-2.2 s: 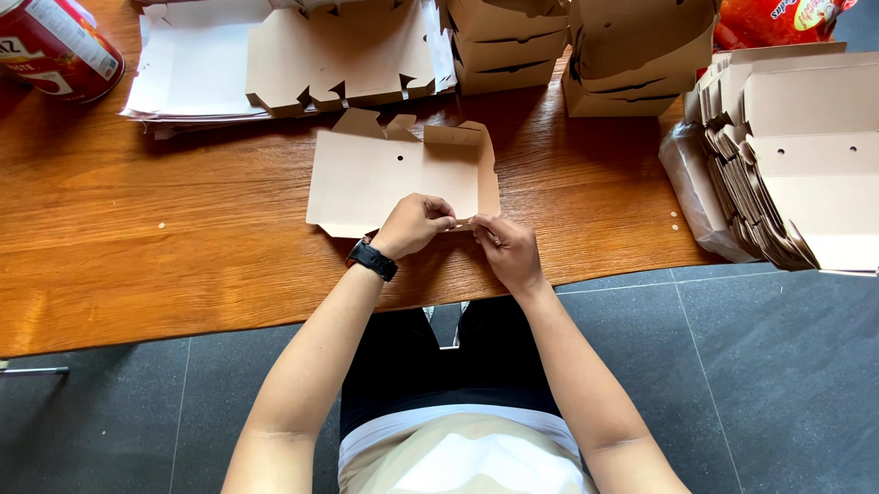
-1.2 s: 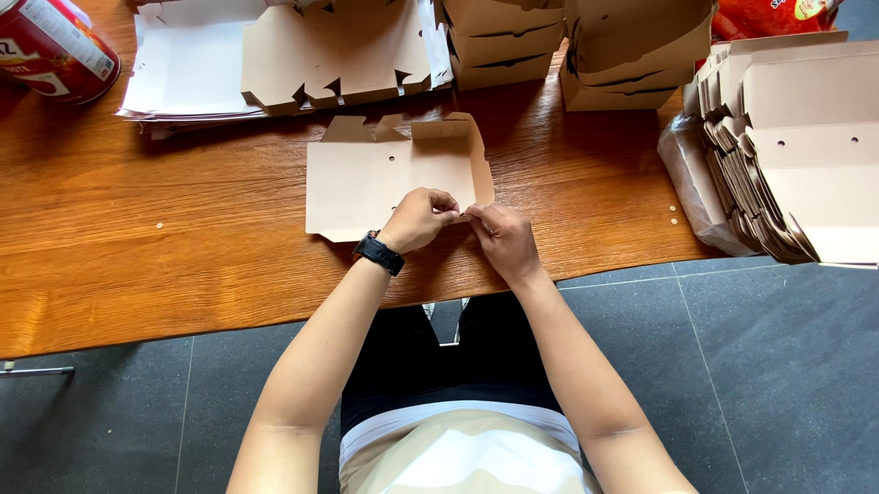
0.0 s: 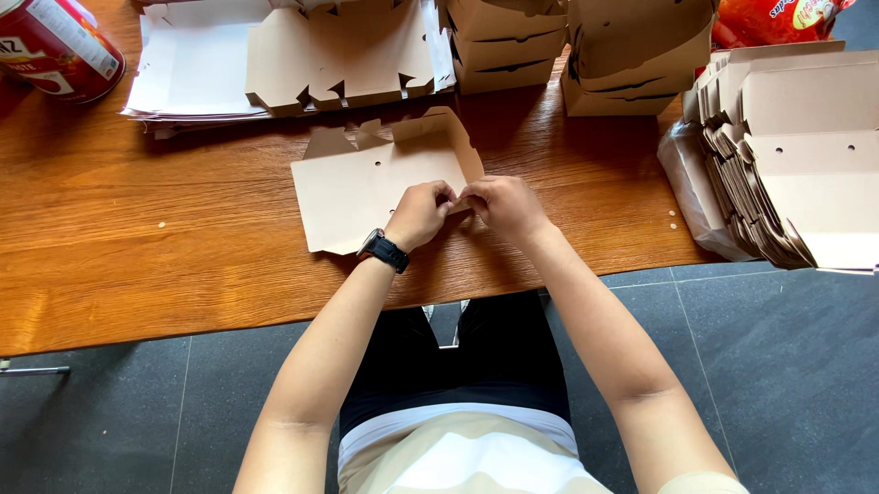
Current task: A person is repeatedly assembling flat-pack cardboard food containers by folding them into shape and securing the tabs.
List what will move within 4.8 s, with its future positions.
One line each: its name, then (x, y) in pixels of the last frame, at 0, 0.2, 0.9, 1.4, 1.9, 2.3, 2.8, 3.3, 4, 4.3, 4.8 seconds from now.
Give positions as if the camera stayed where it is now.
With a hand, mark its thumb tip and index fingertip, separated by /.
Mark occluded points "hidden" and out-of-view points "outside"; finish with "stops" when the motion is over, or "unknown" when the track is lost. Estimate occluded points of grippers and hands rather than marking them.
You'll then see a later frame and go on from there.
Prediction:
brown cardboard food box: (387, 182) (385, 183) (387, 176) (388, 176) (392, 177) (388, 180) (390, 179) (397, 173) (398, 173) (403, 168) (397, 174)
right hand: (469, 200)/(466, 200) (470, 197)/(468, 192) (473, 195)/(469, 192) (472, 193)/(469, 194) (478, 193)/(473, 191) (479, 200)/(473, 190) (475, 203)/(472, 200) (486, 216)/(486, 201) (487, 207)/(470, 191) (485, 205)/(472, 198) (477, 216)/(491, 203)

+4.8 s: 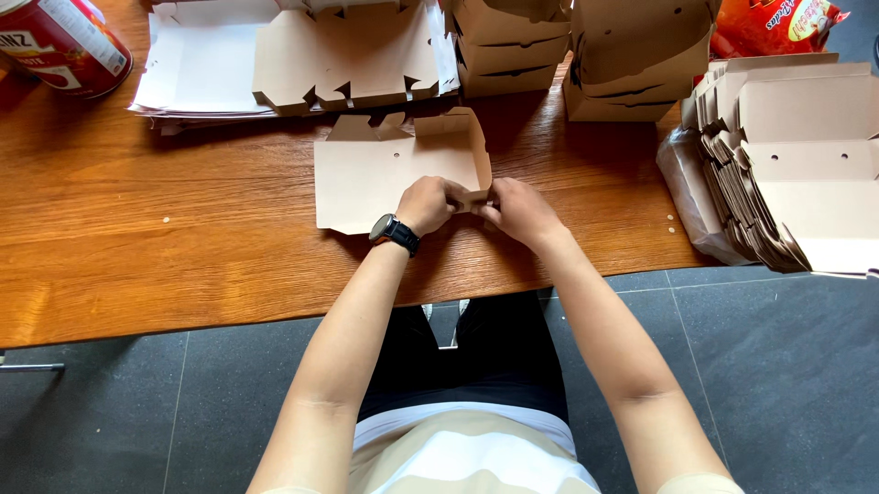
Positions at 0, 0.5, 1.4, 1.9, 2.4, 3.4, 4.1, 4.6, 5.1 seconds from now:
brown cardboard food box: (402, 172) (403, 167) (410, 170) (409, 180) (402, 209) (400, 233) (399, 228) (403, 240) (410, 236)
left hand: (454, 208)/(467, 201) (454, 210)/(469, 202) (467, 205)/(471, 202) (454, 208)/(456, 207) (453, 202)/(450, 205) (449, 221)/(452, 215) (449, 212)/(454, 203) (429, 223)/(430, 209) (462, 214)/(451, 200)
right hand: (480, 215)/(494, 202) (481, 208)/(494, 209) (495, 212)/(493, 206) (442, 266)/(453, 259) (452, 255)/(459, 253) (466, 222)/(462, 217) (463, 223)/(464, 220) (457, 222)/(457, 220) (464, 221)/(461, 214)

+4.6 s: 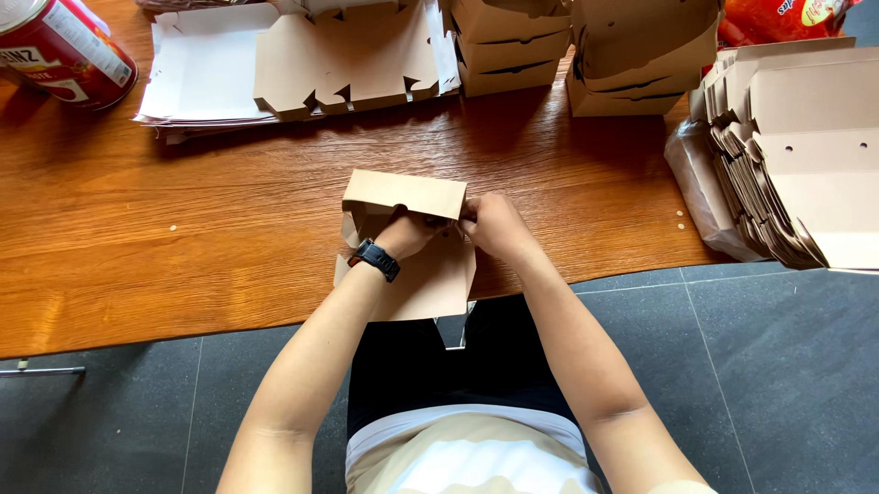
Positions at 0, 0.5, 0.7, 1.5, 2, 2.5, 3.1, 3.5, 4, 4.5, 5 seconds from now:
brown cardboard food box: (405, 244) (413, 241) (411, 239) (408, 223) (409, 187) (434, 192) (409, 186) (398, 194) (397, 190) (394, 194) (394, 183)
left hand: (432, 226)/(433, 212) (464, 217)/(453, 203) (458, 215)/(461, 203) (467, 204)/(465, 208) (452, 233)/(447, 233) (396, 230)/(399, 226) (442, 238)/(441, 239) (429, 227)/(429, 226) (433, 225)/(430, 223) (432, 224)/(426, 212) (421, 227)/(426, 221)
right hand: (459, 226)/(459, 223) (465, 225)/(462, 217) (461, 221)/(463, 215) (472, 211)/(468, 193) (491, 233)/(469, 190) (504, 255)/(501, 218) (473, 220)/(471, 225) (448, 225)/(451, 231) (443, 226)/(447, 233) (444, 222)/(446, 230) (437, 223)/(437, 231)

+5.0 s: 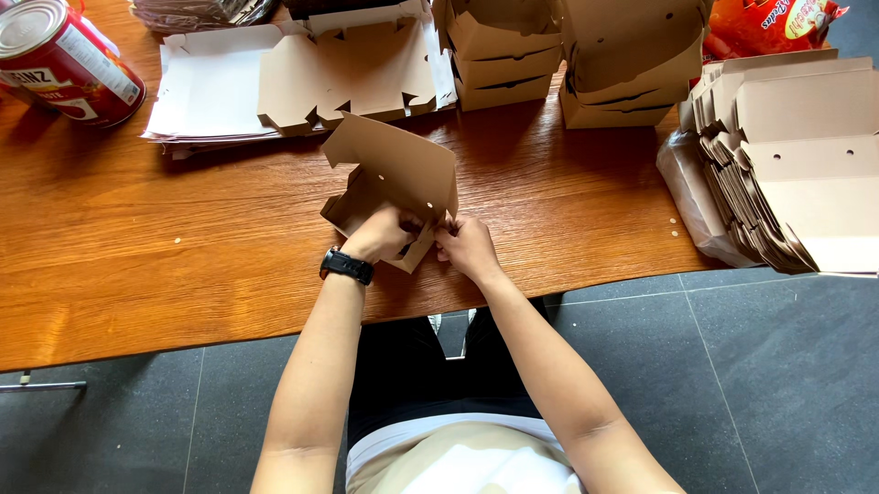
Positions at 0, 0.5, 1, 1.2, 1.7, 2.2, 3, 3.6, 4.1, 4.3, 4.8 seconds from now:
brown cardboard food box: (393, 195) (387, 196) (388, 197) (388, 197) (388, 192) (409, 183) (403, 178) (405, 178) (404, 175) (399, 179) (412, 179)
left hand: (420, 237)/(425, 231) (424, 235)/(428, 228) (430, 236)/(438, 225) (431, 236)/(440, 226) (428, 250)/(431, 250) (408, 251)/(417, 258) (416, 252)/(419, 248) (406, 252)/(405, 247) (411, 247)/(406, 245) (409, 252)/(404, 247) (417, 250)/(414, 246)
right hand: (435, 233)/(436, 240) (434, 233)/(432, 239) (433, 239)/(434, 252) (433, 242)/(436, 253) (422, 246)/(435, 250) (437, 250)/(433, 245) (430, 245)/(430, 244) (437, 235)/(441, 240) (434, 236)/(438, 237) (434, 250)/(429, 239) (464, 258)/(459, 244)

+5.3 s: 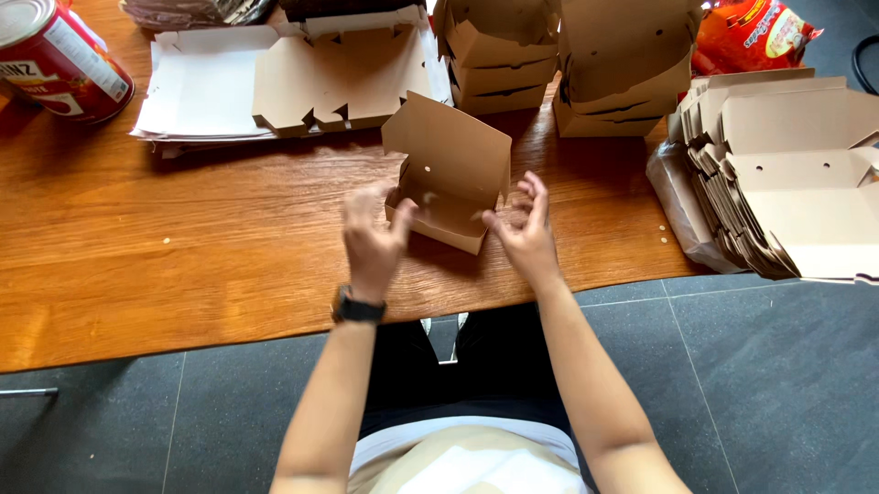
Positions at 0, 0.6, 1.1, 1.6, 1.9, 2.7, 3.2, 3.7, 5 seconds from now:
brown cardboard food box: (448, 178) (446, 159) (435, 166) (447, 185) (453, 190) (453, 177) (437, 176) (447, 174) (650, 2)
left hand: (418, 206)/(401, 190) (380, 136)/(393, 136) (391, 140)/(398, 139) (396, 148)/(406, 144) (412, 152)/(418, 147) (409, 128)/(418, 114) (398, 135)/(406, 127) (398, 127)/(406, 125) (476, 106)/(471, 83)
right hand: (482, 216)/(525, 176) (491, 139)/(497, 137) (489, 133)/(475, 125) (491, 144)/(486, 141) (499, 136)/(501, 116) (483, 113)/(475, 103) (490, 126)/(478, 125) (484, 126)/(478, 126) (662, 74)/(667, 72)

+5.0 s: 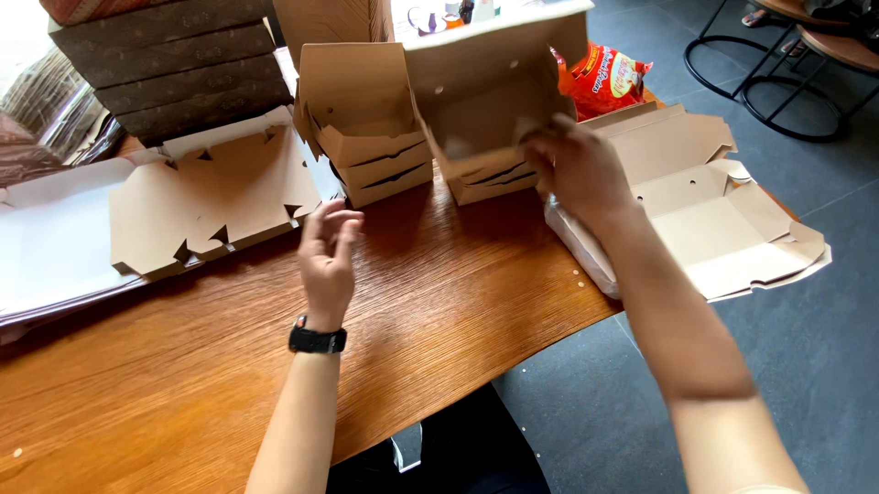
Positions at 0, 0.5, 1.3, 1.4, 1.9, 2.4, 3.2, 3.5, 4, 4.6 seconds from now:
flat brown cardboard box blank: (694, 202) (694, 202) (694, 202) (694, 202) (665, 197) (698, 187) (804, 125) (753, 119) (701, 193) (818, 124)
left hand: (354, 223)/(342, 201) (473, 211)/(456, 180) (494, 229)/(480, 193) (520, 251)/(519, 233) (658, 294)/(681, 257) (648, 294)/(677, 253) (632, 277)/(606, 213) (586, 266)/(557, 215) (669, 314)/(670, 292) (628, 305)/(620, 261)
right hand: (525, 155)/(530, 153) (522, 132)/(526, 135) (640, 115)/(633, 110) (727, 135)/(724, 126) (779, 214)/(778, 216) (809, 187)/(813, 189) outside (877, 137)/(868, 125) (801, 208)/(798, 213) outside

